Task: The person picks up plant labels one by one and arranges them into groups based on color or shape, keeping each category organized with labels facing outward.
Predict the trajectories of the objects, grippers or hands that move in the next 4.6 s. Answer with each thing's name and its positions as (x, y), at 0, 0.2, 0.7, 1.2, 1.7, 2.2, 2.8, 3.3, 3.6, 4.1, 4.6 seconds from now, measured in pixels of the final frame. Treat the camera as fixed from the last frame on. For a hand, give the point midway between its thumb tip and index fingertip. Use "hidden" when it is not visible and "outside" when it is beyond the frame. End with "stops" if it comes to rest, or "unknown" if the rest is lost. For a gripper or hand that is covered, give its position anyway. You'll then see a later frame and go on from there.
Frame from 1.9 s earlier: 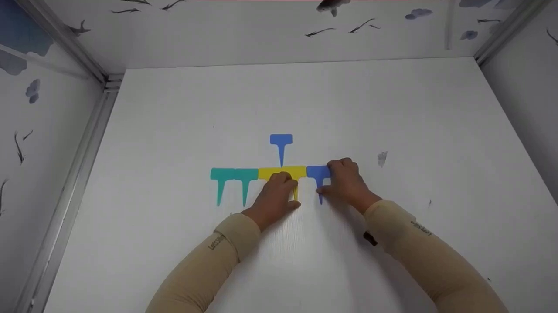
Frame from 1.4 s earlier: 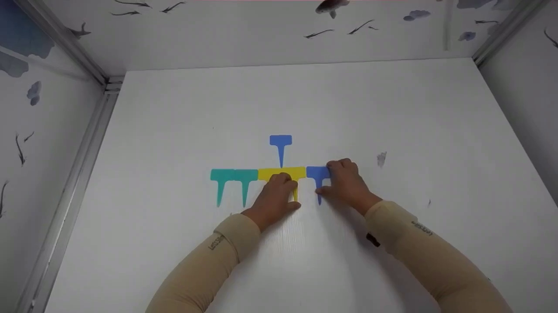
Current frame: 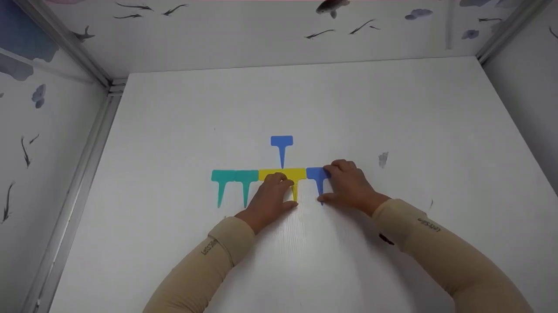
left hand: (300, 193) (299, 192) (286, 171) (275, 155) (275, 147) (278, 145) (279, 145) (281, 146) stops
right hand: (324, 183) (325, 184) (327, 182) (331, 187) (331, 192) (328, 198) (324, 204) stops

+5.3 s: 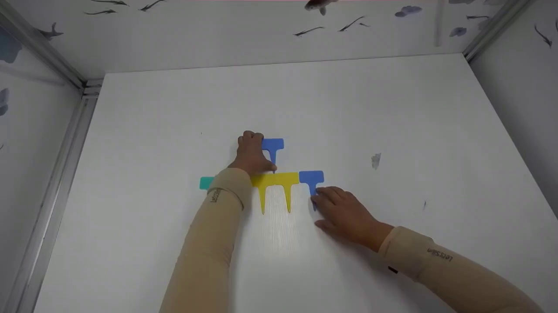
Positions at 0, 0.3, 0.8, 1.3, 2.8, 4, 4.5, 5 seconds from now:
blue T-shaped plant label: (273, 150) (272, 149) (270, 147) (271, 146) (272, 146) (278, 139) (282, 143) (290, 146)
left hand: (275, 152) (275, 152) (273, 150) (273, 148) (274, 145) (280, 138) (285, 142) (291, 146)
right hand: (317, 211) (317, 211) (317, 211) (317, 210) (317, 211) (318, 210) (329, 202) (340, 197)

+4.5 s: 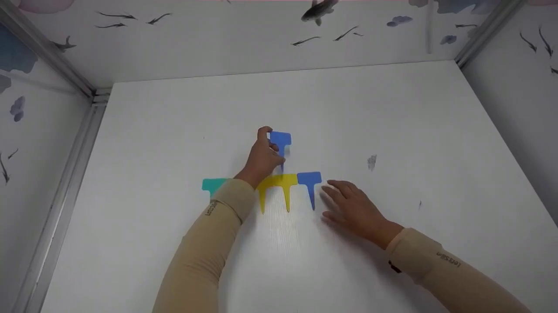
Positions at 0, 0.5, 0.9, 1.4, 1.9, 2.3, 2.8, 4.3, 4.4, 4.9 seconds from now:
blue T-shaped plant label: (281, 145) (288, 149) (294, 156) (303, 165) (313, 170) (320, 175) (329, 181) (337, 184) stops
left hand: (283, 145) (289, 148) (296, 156) (305, 166) (314, 169) (321, 174) (330, 178) (339, 181) stops
right hand: (326, 202) (337, 197) (345, 193) (353, 189) (357, 186) (359, 185) (362, 184) (365, 182) stops

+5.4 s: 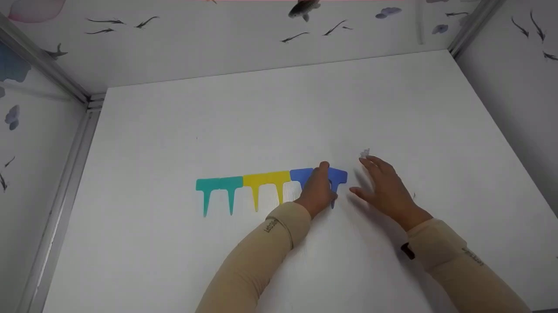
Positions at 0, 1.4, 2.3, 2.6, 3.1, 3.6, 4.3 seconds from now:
left hand: (336, 179) (338, 183) (337, 174) (329, 174) (316, 178) (312, 191) (312, 200)
right hand: (359, 176) (362, 176) (364, 176) (364, 174) (362, 175) (359, 177) (350, 184)

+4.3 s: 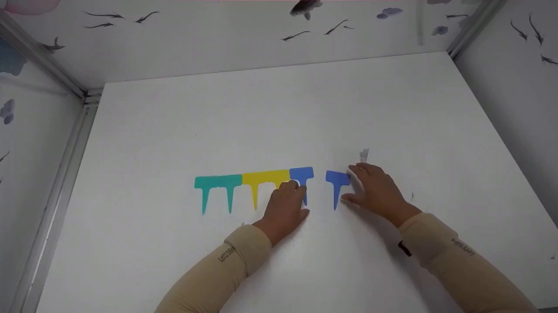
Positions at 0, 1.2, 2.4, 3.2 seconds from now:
blue T-shaped plant label: (337, 184) (338, 183) hidden (327, 178)
right hand: (350, 183) (342, 192) unknown

